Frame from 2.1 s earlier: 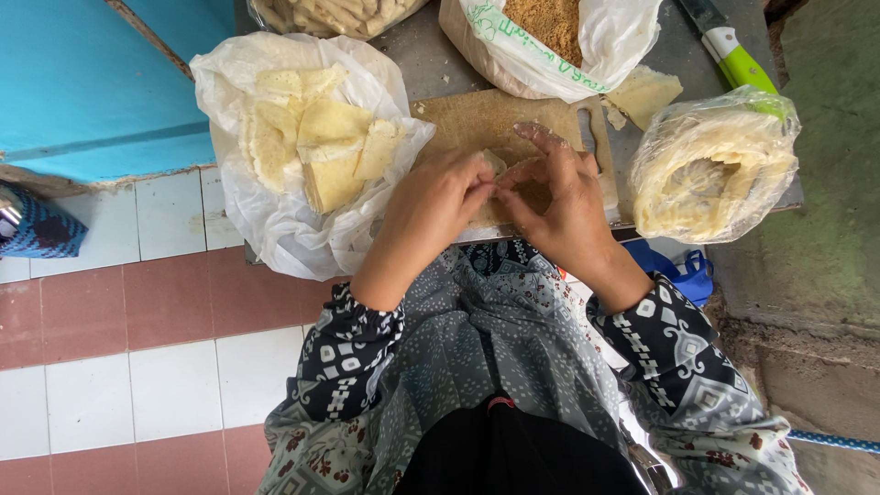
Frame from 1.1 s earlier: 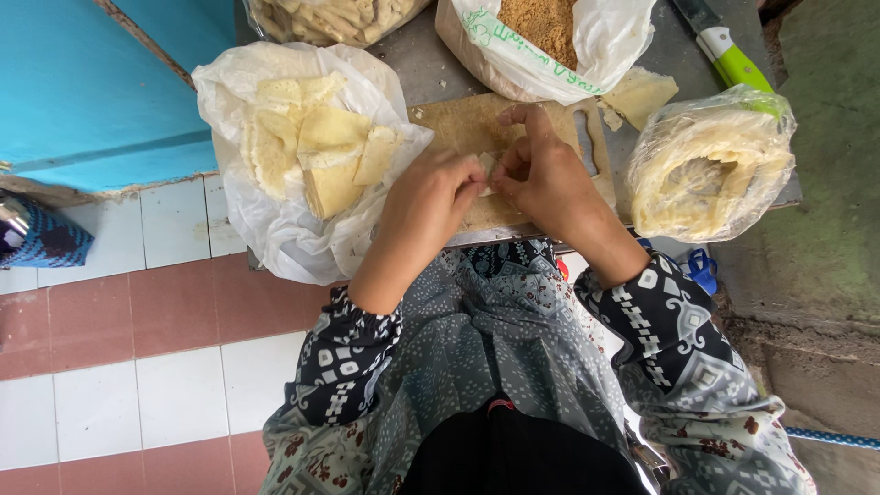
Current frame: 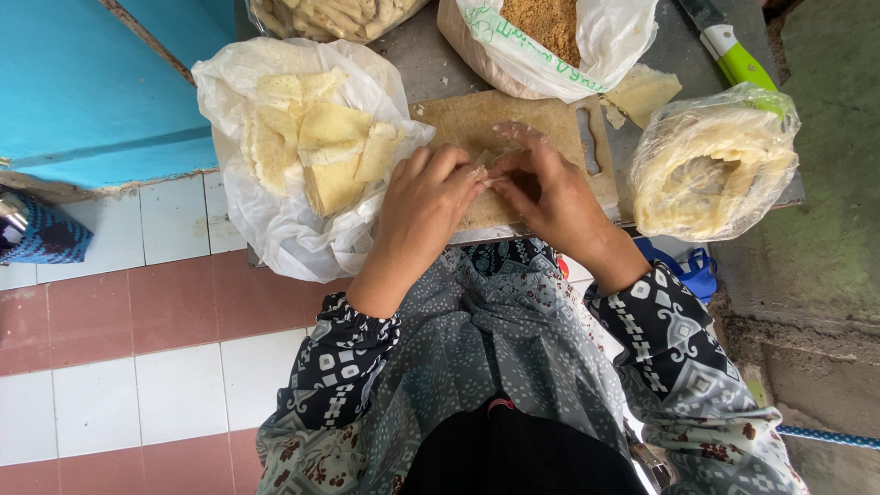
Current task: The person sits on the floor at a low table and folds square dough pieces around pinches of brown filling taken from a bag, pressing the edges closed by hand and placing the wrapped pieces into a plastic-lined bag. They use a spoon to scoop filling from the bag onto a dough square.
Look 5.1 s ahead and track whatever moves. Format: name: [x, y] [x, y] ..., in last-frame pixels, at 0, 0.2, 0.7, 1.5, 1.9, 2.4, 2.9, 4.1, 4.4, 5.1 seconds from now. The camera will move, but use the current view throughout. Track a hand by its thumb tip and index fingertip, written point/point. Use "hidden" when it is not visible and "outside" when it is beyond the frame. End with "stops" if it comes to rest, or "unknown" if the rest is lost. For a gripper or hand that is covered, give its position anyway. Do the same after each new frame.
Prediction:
small rolled dough wrapper: [484, 169] [489, 174] [485, 173] [488, 148] [479, 144] hidden hidden hidden hidden hidden
square dough wrapper: hidden hidden hidden hidden hidden hidden hidden [390, 170] [400, 190] [329, 206]
left hand: [482, 187]/[474, 175] [481, 185]/[474, 174] [481, 183]/[484, 148] [472, 180]/[469, 119] [341, 177]/[286, 100] [366, 165]/[355, 140] [286, 172]/[274, 152] [413, 200]/[389, 151] [392, 189]/[402, 151] [288, 218]/[305, 190]
right hand: [501, 186]/[504, 128] [498, 189]/[497, 133] [497, 183]/[504, 124] [510, 179]/[498, 101] [486, 142]/[488, 62] outside [304, 26]/outside [423, 186]/[452, 85] [422, 180]/[449, 92] [494, 107]/[501, 55]

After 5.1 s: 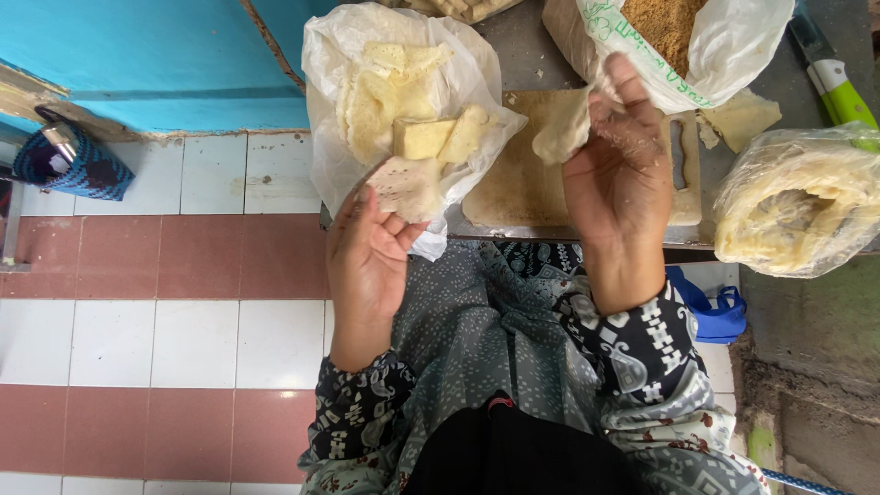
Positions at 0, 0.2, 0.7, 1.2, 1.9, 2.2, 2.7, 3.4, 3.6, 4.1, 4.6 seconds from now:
square dough wrapper: [407, 187] [391, 196] [514, 213] [561, 186] [551, 178] stops
thin pale dough sheet: [564, 131] [498, 131] hidden hidden hidden hidden hidden hidden hidden hidden hidden
ragged dough wrapper scrap: [741, 117] [741, 117] [741, 117] [732, 122] [714, 132] [544, 182] [434, 177] [467, 193] [473, 190] [488, 225] [487, 206]
left hand: [363, 192]/[380, 167] [358, 216]/[369, 179] [504, 215]/[503, 194] [539, 179]/[548, 134] [596, 199]/[603, 163] [527, 180]/[531, 156] [419, 198]/[412, 158] [445, 198]/[454, 183] [455, 197]/[462, 178] [470, 209]/[479, 191] [470, 201]/[478, 192]
right hand: [599, 113]/[614, 62] [466, 117]/[481, 51] [543, 213]/[543, 164] [743, 150]/[733, 131] [752, 142]/[769, 102] [553, 186]/[552, 159] [465, 114]/[440, 53] [504, 167]/[497, 156] [494, 198]/[496, 155] [520, 209]/[504, 160] [520, 195]/[513, 175]

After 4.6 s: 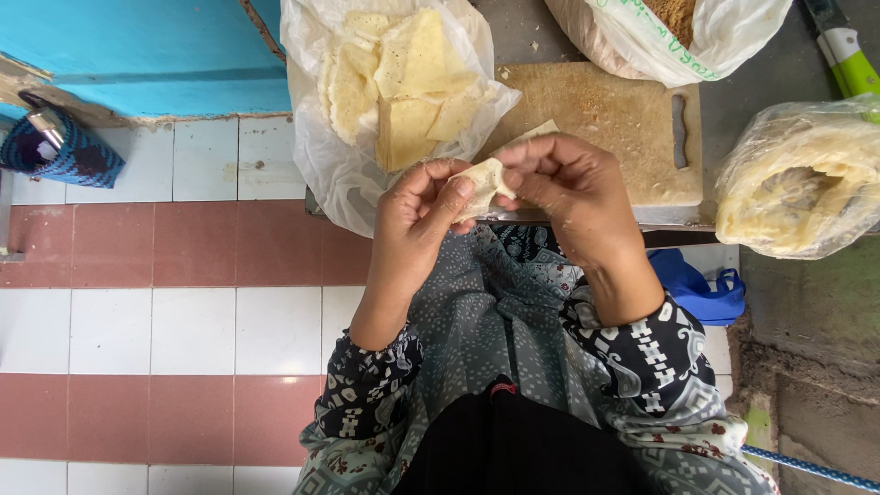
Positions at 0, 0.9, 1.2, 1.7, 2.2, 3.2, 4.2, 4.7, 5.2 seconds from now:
ragged dough wrapper scrap: [480, 187] [414, 197] [463, 189] [450, 186] [444, 166] [432, 127] stops
small torn dough patch: hidden [599, 128] [627, 122] [676, 113] [640, 134] [575, 190] [575, 230] [577, 241] [578, 252]
left hand: [462, 182]/[470, 173] [428, 216]/[433, 189] [453, 191]/[456, 147] [442, 164]/[443, 157] [466, 126]/[452, 91] [564, 207]/[562, 166] [566, 252]/[546, 166] [563, 252]/[533, 171] [560, 259]/[544, 173]
right hand: [514, 175]/[507, 154] [610, 134]/[617, 128] [653, 122]/[650, 116] [684, 119]/[690, 107] [664, 137]/[669, 112] [585, 206]/[638, 177] [578, 249]/[585, 239] [580, 263]/[601, 243] [595, 255]/[645, 224]

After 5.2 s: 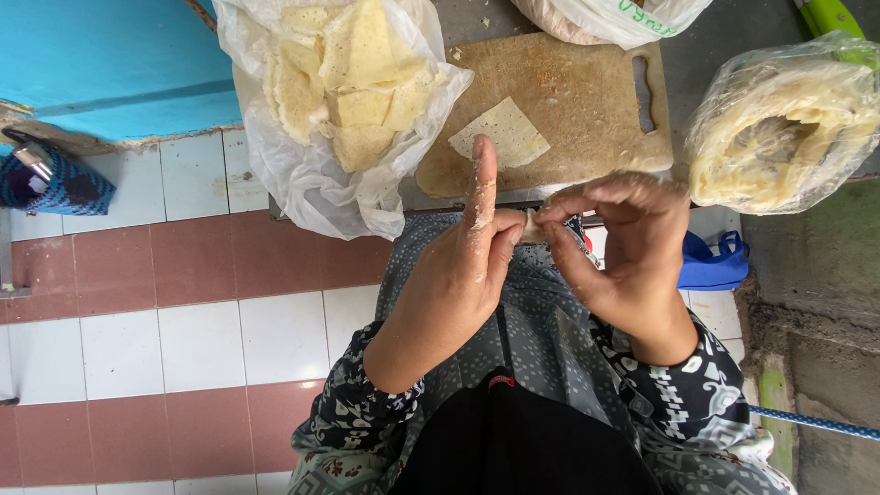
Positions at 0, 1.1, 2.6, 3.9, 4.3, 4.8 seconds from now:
square dough wrapper: [502, 135] [502, 135] [538, 130] [545, 148] [544, 148] [537, 162]
small torn dough patch: [532, 227] [523, 249] [601, 151] [525, 157] [527, 164] [527, 164]
left hand: [519, 237]/[479, 144] [509, 243]/[512, 233] [544, 106]/[546, 79] [482, 109]/[488, 72] [489, 198]/[509, 164] [497, 222]/[502, 181]
right hand: [553, 229]/[598, 189] [548, 245]/[578, 188] [620, 129]/[677, 74] [521, 188]/[528, 161] [519, 225]/[516, 185] [649, 232]/[651, 207]

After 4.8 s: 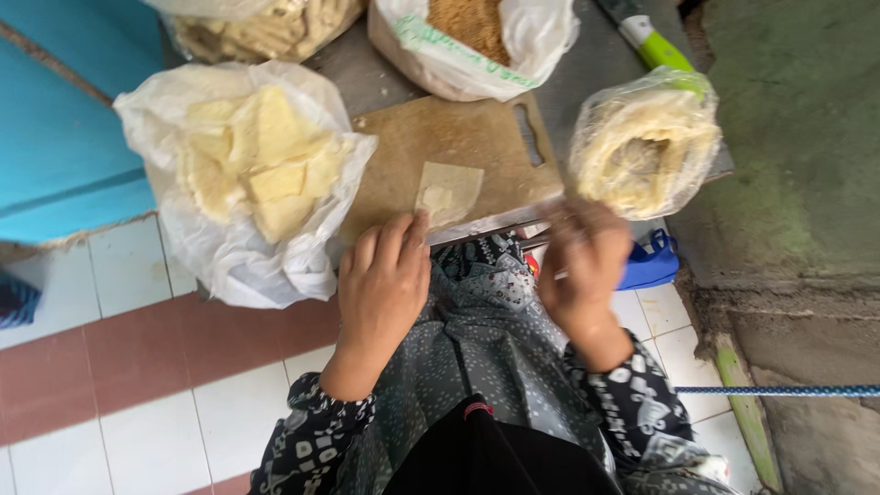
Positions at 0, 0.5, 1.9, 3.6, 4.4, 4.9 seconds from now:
left hand: [426, 251]/[422, 214] [431, 246]/[421, 211] [432, 232]/[428, 203] [431, 197]/[417, 197] [412, 200]/[402, 177] [410, 191]/[411, 195]
right hand: [556, 236]/[549, 215] [654, 169]/[629, 151] [489, 194]/[436, 152] outside unknown

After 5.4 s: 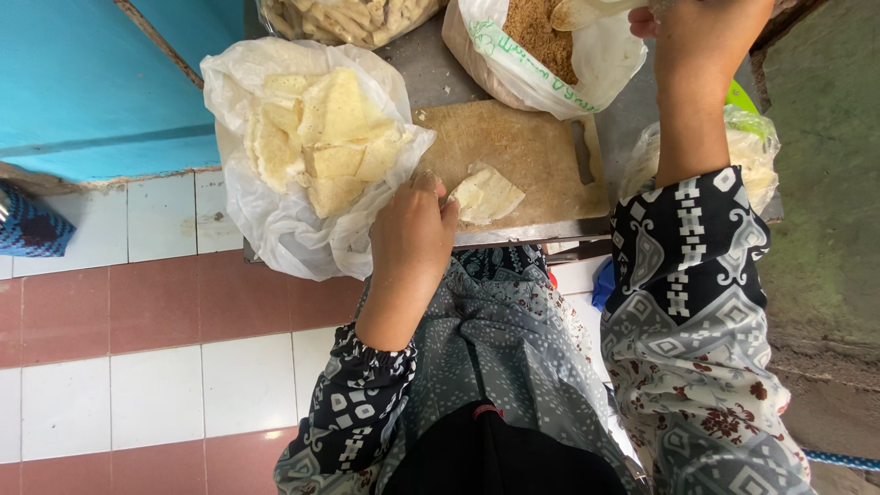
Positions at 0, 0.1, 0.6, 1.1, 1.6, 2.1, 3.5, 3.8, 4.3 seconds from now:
cream plastic spoon: [594, 10] [594, 15] [600, 30] [599, 47] [574, 121] [517, 193] [567, 38] stops
left hand: [452, 202]/[439, 196] [452, 202]/[442, 199] [455, 195]/[449, 191] [460, 194]/[459, 193] [455, 198]/[446, 178] [458, 193]/[445, 158] [471, 192]/[471, 154] [455, 192]/[445, 154] [442, 193]/[437, 157]
right hand: outside outside [664, 8]/[670, 2] [661, 27]/[664, 19] [650, 113]/[656, 95] [560, 193]/[569, 170] [580, 79]/[586, 20] [508, 215]/[493, 190] [481, 229]/[458, 204]

